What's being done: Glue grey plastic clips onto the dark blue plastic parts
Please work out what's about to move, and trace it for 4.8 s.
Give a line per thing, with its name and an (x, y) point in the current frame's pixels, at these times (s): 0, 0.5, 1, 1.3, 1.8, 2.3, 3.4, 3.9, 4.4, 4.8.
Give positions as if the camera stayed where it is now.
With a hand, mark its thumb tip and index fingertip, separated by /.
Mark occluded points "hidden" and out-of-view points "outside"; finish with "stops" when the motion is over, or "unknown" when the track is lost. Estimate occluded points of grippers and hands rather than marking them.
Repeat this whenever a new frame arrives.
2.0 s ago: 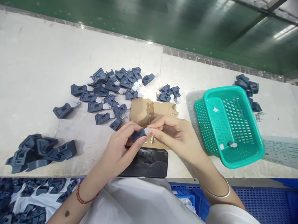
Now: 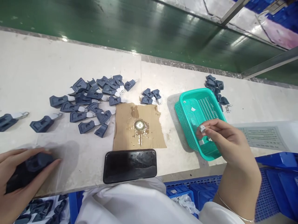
dark blue plastic part: hidden hidden (117, 140) (113, 137) (119, 137) (119, 136) (125, 139) (122, 143) (121, 146) hidden
small grey plastic clip: (203, 129) (169, 122) (145, 122) (141, 124) (140, 126) (140, 125) (130, 138) (130, 139) (128, 140) hidden
right hand: (202, 127)/(200, 128) (169, 119)/(167, 120) (143, 121)/(145, 124) (140, 125)/(141, 129) (140, 125)/(142, 131) (141, 122)/(139, 123) (132, 137)/(126, 139) (131, 138)/(128, 140) (128, 140)/(126, 143) (129, 110)/(144, 81)

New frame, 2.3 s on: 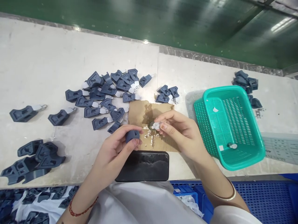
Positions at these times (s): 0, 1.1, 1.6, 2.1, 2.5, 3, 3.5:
dark blue plastic part: (132, 136) (138, 140) (135, 144) (133, 146) hidden hidden hidden
small grey plastic clip: (156, 126) (144, 140) (143, 140) (142, 142) hidden hidden hidden
large pile of blue parts with clips: (107, 96) (107, 96) (107, 96) (107, 96) (107, 96) (99, 101) (58, 94)
small cluster of blue parts with clips: (168, 95) (168, 95) (168, 95) (168, 95) (168, 95) (118, 88) hidden
left hand: (138, 137)/(142, 135) (138, 139)/(144, 148) (140, 143)/(141, 142) (140, 144)/(140, 146) (102, 133)/(92, 111) (110, 122)/(72, 97) (74, 115)/(35, 88)
right hand: (158, 124)/(155, 124) (147, 139)/(141, 141) (146, 141)/(143, 142) (142, 142)/(140, 145) (143, 109)/(161, 76) (118, 121)/(118, 68) (79, 116)/(59, 67)

